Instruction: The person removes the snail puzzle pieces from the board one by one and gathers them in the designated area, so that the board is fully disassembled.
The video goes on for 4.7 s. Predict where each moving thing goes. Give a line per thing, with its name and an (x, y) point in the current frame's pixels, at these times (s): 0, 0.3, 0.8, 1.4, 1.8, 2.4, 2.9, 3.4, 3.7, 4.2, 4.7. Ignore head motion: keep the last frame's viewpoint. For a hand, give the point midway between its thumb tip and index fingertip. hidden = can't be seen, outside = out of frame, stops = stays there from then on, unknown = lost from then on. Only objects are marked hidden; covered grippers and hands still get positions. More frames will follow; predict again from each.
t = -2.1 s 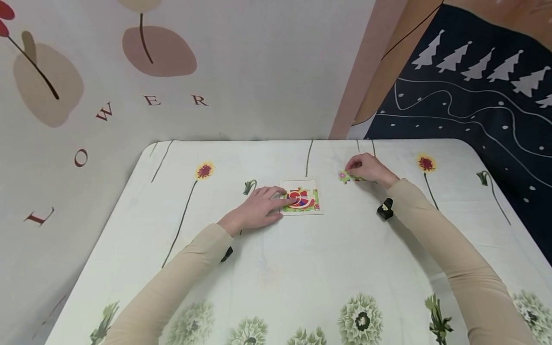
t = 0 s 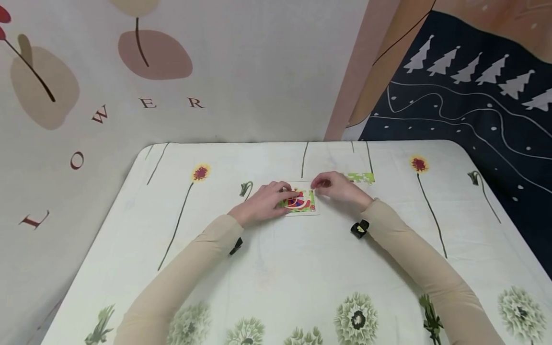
green and white puzzle piece with red tab: (308, 196) (308, 196) (308, 196) (309, 195) (311, 193) (325, 189) (338, 186) (348, 186) (353, 187) (363, 188) (371, 189)
right hand: (307, 190) (306, 192) (304, 192) (305, 190) (309, 186) (324, 182) (337, 180) (347, 179) (353, 180) (361, 181) (368, 182)

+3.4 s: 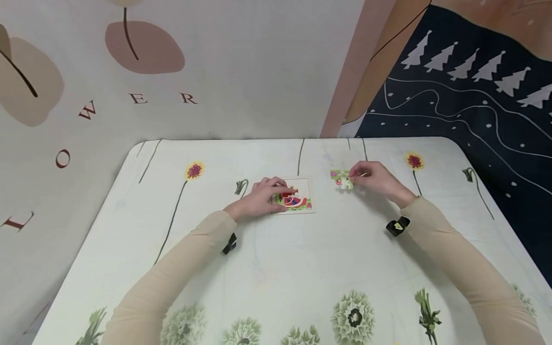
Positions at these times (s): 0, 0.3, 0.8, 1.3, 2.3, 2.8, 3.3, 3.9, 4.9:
green and white puzzle piece with red tab: (344, 184) (350, 185) (360, 186) (367, 187) stops
right hand: (343, 177) (349, 178) (357, 178) (365, 179) (365, 181) (365, 181) (365, 181) (362, 181) (322, 183)

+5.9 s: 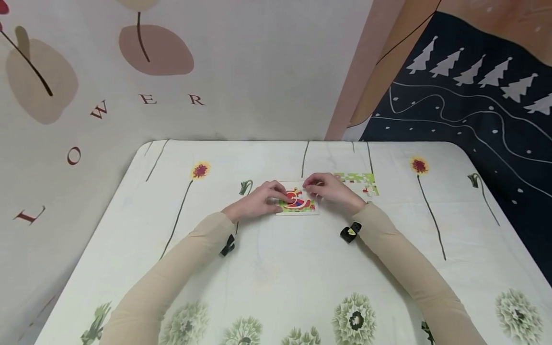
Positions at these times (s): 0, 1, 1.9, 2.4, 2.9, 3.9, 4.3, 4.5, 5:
red, yellow and purple snail shell puzzle piece: (298, 196) (298, 196) (298, 195) (309, 191) (319, 192) (345, 189) (353, 190) (357, 191) (359, 191)
right hand: (297, 188) (291, 191) (294, 187) (307, 184) (315, 184) (342, 182) (350, 183) (352, 183) (355, 184)

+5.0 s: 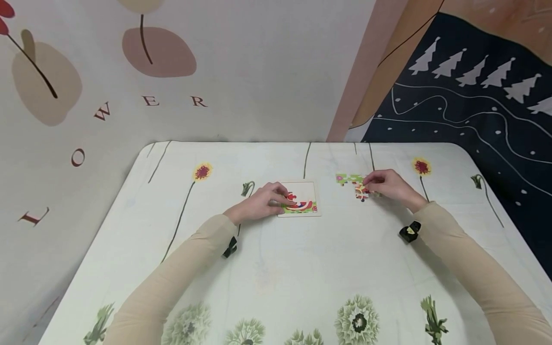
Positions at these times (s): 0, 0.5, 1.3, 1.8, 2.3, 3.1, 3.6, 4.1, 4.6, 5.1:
right hand: (358, 185) (357, 186) (356, 189) (356, 189) (345, 186) (312, 188) (297, 190) (287, 192) stops

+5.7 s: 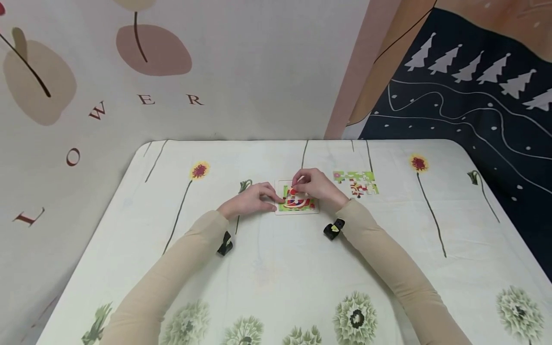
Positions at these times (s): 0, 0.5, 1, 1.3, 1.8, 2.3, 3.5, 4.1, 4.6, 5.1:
green puzzle piece with red snail face: (290, 193) (299, 189) (309, 188) (315, 187) (325, 186) (332, 187) (343, 188) stops
left hand: (272, 206) (272, 205) (272, 206) (272, 206) (272, 206) (272, 206) (272, 206) (272, 206) (277, 205) (283, 200)
right hand: (286, 186) (294, 184) (304, 183) (311, 181) (321, 180) (328, 181) (338, 183) (338, 182) (334, 184) (324, 187)

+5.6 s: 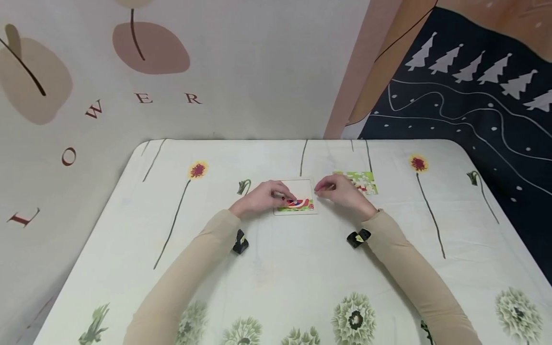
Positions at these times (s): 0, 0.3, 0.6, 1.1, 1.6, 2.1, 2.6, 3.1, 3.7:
green and pink corner puzzle piece with snail tail: (308, 205) (308, 205) (308, 205) (308, 205) (308, 204) (307, 204) (313, 201) (323, 200) (343, 199)
right hand: (310, 192) (305, 196) (303, 198) (303, 198) (302, 198) (302, 197) (308, 194) (318, 193) (338, 192)

